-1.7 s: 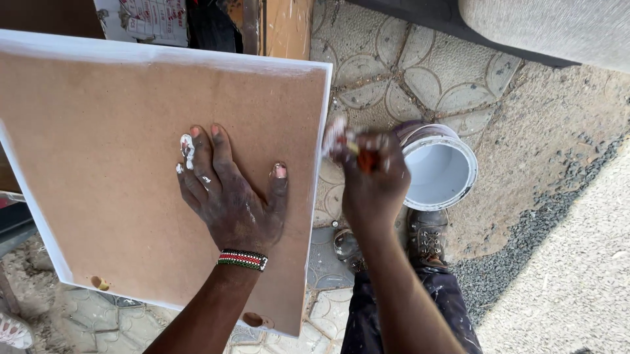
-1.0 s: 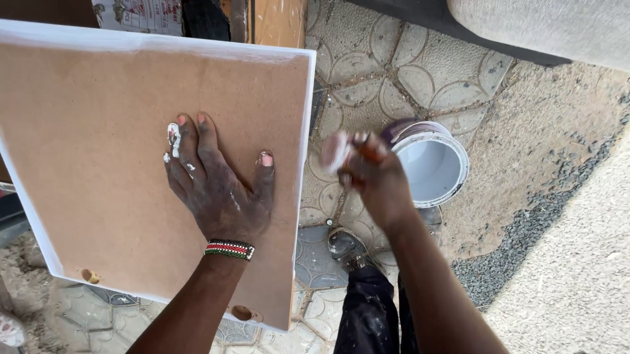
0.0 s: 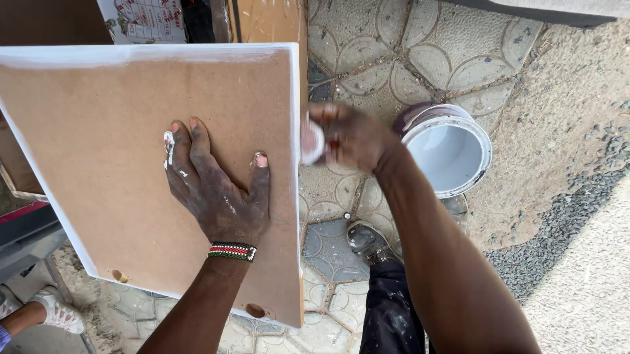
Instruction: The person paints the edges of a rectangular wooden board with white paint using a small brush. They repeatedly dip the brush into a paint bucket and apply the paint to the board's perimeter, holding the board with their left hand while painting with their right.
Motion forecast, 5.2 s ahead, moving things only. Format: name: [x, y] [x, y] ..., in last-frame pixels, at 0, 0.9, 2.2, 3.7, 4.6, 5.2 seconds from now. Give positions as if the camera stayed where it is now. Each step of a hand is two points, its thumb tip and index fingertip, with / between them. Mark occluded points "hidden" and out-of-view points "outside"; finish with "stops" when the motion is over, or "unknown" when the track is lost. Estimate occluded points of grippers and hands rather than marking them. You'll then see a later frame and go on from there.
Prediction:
small paint brush with red-orange handle: [318, 142] [427, 142] [426, 165] [349, 270] [329, 278] [327, 311]
left hand: [258, 156]/[194, 124] [409, 220]/[400, 211] [385, 244]/[395, 233] [234, 188]/[186, 172] [234, 165]/[176, 151] [232, 160]/[175, 150]
right hand: [308, 130]/[293, 131] [432, 150]/[435, 138] [428, 160]/[425, 159] [339, 275]/[343, 260] [323, 278]/[326, 282] [319, 312]/[318, 310]

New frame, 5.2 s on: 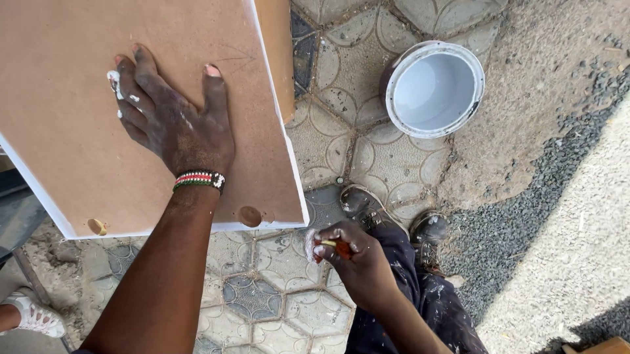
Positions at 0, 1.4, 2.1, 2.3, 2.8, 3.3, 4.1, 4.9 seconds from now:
small paint brush with red-orange handle: [328, 246] [303, 112] [306, 112] [323, 182] [276, 102] [290, 125] [322, 249] [303, 106]
left hand: [209, 69]/[139, 51] [198, 56]/[140, 47] [200, 56]/[144, 50] [200, 54]/[141, 48] [203, 56]/[136, 46] [209, 59]/[136, 46] [204, 57]/[142, 48] [198, 57]/[142, 48]
right hand: [319, 247]/[318, 246] [291, 114]/[291, 121] [304, 117]/[298, 105] [314, 183]/[319, 179] [290, 117]/[281, 95] [273, 132]/[285, 130] [310, 247]/[309, 240] [296, 106]/[296, 102]

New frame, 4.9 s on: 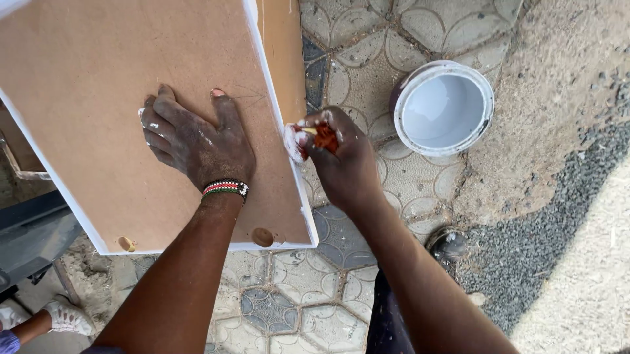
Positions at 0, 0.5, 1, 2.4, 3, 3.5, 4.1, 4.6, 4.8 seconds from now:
small paint brush with red-orange handle: [309, 137] [339, 225] [312, 159] [346, 202] [334, 197] [330, 183] [317, 125] [329, 184] [346, 260]
left hand: [214, 95]/[164, 91] [215, 94]/[172, 89] [216, 92]/[171, 85] [213, 94]/[176, 91] [210, 94]/[177, 91] [208, 93]/[173, 90] [209, 93]/[172, 89] [212, 95]/[177, 92] [211, 98]/[176, 93]
right hand: [303, 138]/[303, 133] [342, 221]/[338, 213] [311, 149]/[297, 154] [350, 198]/[344, 188] [332, 190]/[320, 187] [319, 190]/[319, 185] [315, 125]/[310, 120] [321, 185]/[319, 180] [342, 259]/[335, 259]

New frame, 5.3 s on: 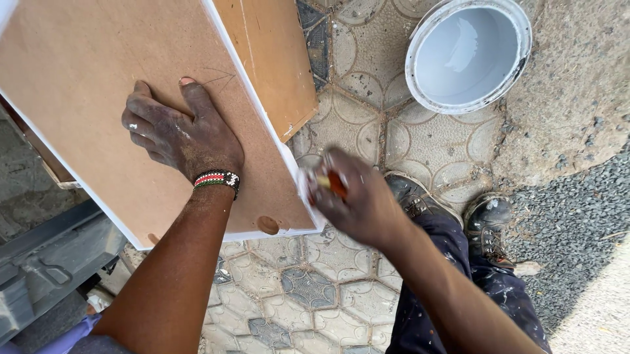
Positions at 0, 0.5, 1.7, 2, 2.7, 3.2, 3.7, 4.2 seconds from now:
small paint brush with red-orange handle: [320, 184] [332, 223] outside [330, 160] outside outside [260, 16] outside
left hand: [184, 85]/[148, 88] [186, 83]/[149, 88] [203, 83]/[141, 59] [205, 77]/[141, 58] [186, 73]/[140, 55] [197, 70]/[141, 54] [203, 70]/[144, 55] [206, 68]/[144, 51]
right hand: [312, 189]/[325, 187] [328, 212]/[315, 220] outside [322, 157]/[331, 158] outside outside [255, 29]/[255, 6] outside

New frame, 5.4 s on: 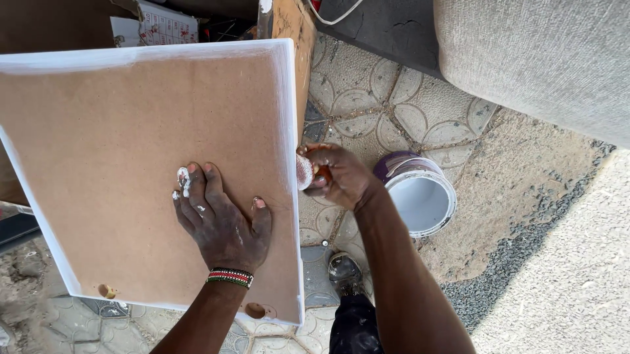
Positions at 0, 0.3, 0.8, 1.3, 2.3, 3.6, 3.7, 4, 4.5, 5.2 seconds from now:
small paint brush with red-orange handle: [311, 173] [318, 157] [306, 281] [330, 284] [348, 282] [417, 174] [390, 194] [386, 175] [391, 165] [391, 192]
left hand: [258, 200]/[210, 165] [259, 197]/[209, 162] [256, 198]/[204, 167] [225, 224]/[198, 202] [238, 316]/[247, 303] [389, 253]/[388, 229] [383, 253]/[385, 236] [366, 236]/[369, 224] [355, 236]/[361, 220] [354, 234]/[364, 222]
right hand: [305, 159]/[298, 155] [318, 148]/[314, 141] [305, 264]/[297, 269] [337, 271]/[331, 274] [353, 277]/[349, 275] [419, 178]/[425, 178] [389, 196]/[389, 194] [390, 180]/[384, 182] [389, 171]/[390, 169] [397, 188]/[390, 185]

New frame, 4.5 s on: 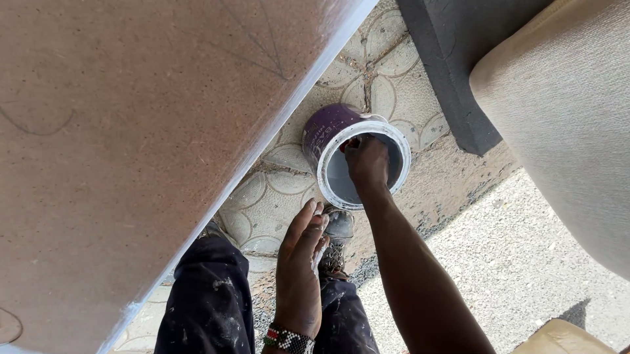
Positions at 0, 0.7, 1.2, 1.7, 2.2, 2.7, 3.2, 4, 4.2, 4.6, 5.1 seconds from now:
small paint brush with red-orange handle: [350, 145] [347, 177] [343, 178] [350, 190] [316, 128] [105, 321] outside [201, 234] outside outside outside
left hand: [316, 224]/[320, 201] [310, 219]/[319, 205] [307, 224]/[320, 210] [305, 222]/[319, 221] unknown
right hand: [347, 150]/[345, 148] [357, 175]/[351, 168] [347, 173]/[343, 173] [357, 180]/[348, 178] [354, 142]/[349, 100] [105, 308]/[61, 292] outside [185, 213]/[186, 194] outside/[37, 340] outside outside

